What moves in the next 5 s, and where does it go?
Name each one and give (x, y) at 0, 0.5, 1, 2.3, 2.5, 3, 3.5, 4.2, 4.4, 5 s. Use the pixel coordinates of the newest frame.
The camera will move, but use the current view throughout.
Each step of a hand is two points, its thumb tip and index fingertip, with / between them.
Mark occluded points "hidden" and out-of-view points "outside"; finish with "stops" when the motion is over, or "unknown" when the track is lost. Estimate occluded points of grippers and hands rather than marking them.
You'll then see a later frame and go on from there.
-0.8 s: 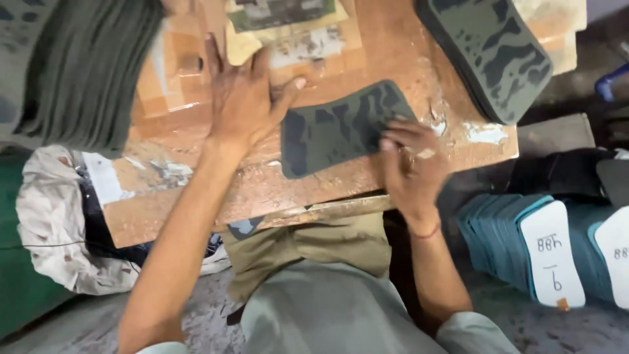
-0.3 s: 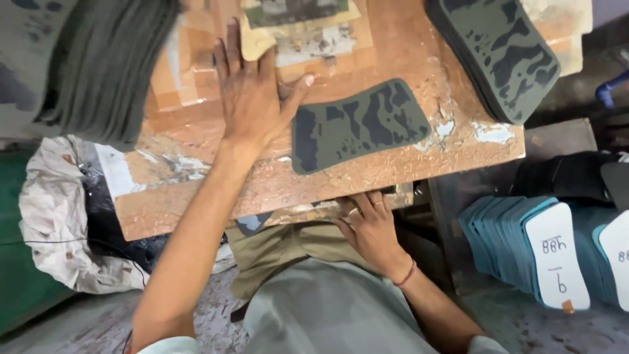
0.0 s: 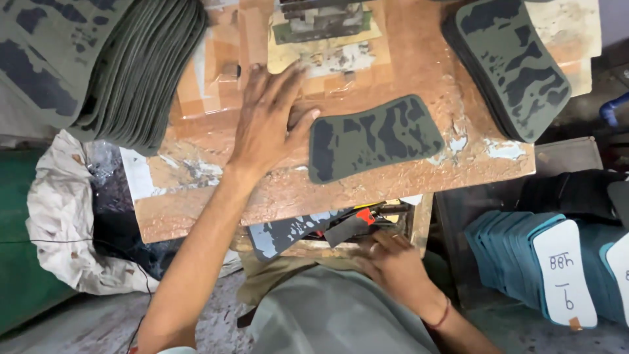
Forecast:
green camouflage fabric panel: (374, 139) (374, 139) (374, 139) (352, 108) (354, 108) (356, 133) (360, 137) (348, 126) (344, 121) (345, 108)
small dark sandpaper piece: (346, 230) (400, 224) (302, 83) hidden hidden hidden hidden hidden hidden hidden
left hand: (316, 114)/(303, 72) (269, 174)/(271, 163) (298, 97)/(282, 52) (301, 78)/(296, 22) (303, 92)/(292, 45) (310, 108)/(308, 63) (306, 102)/(297, 57) (299, 85)/(294, 22) (299, 78)/(295, 28) (301, 64)/(290, 18)
right hand: (357, 259)/(365, 244) (387, 224)/(384, 211) (307, 95)/(311, 72) (301, 84)/(314, 50) (299, 105)/(312, 65) (303, 132)/(306, 82) (311, 107)/(312, 72) (305, 84)/(314, 57) (300, 94)/(309, 60) (302, 84)/(314, 49)

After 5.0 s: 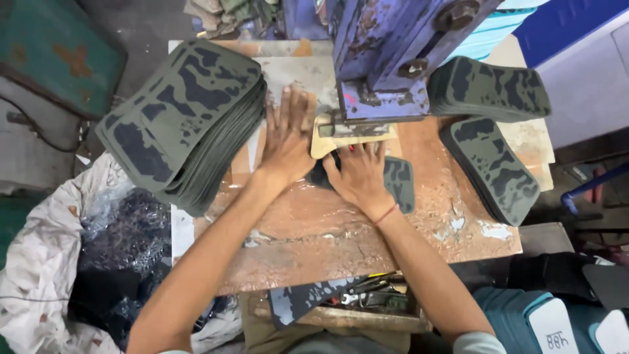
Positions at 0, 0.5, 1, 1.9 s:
green camouflage fabric panel: (360, 180) (405, 213) (418, 232) (418, 232)
wooden tool drawer: (339, 303) (339, 303) (339, 303) (352, 303)
left hand: (324, 142)/(318, 108) (316, 158)/(301, 117) (349, 267)/(367, 230) (289, 214)/(265, 184)
right hand: (325, 158)/(336, 132) (360, 188)/(359, 168) (438, 214)/(430, 212) (386, 302)/(383, 297)

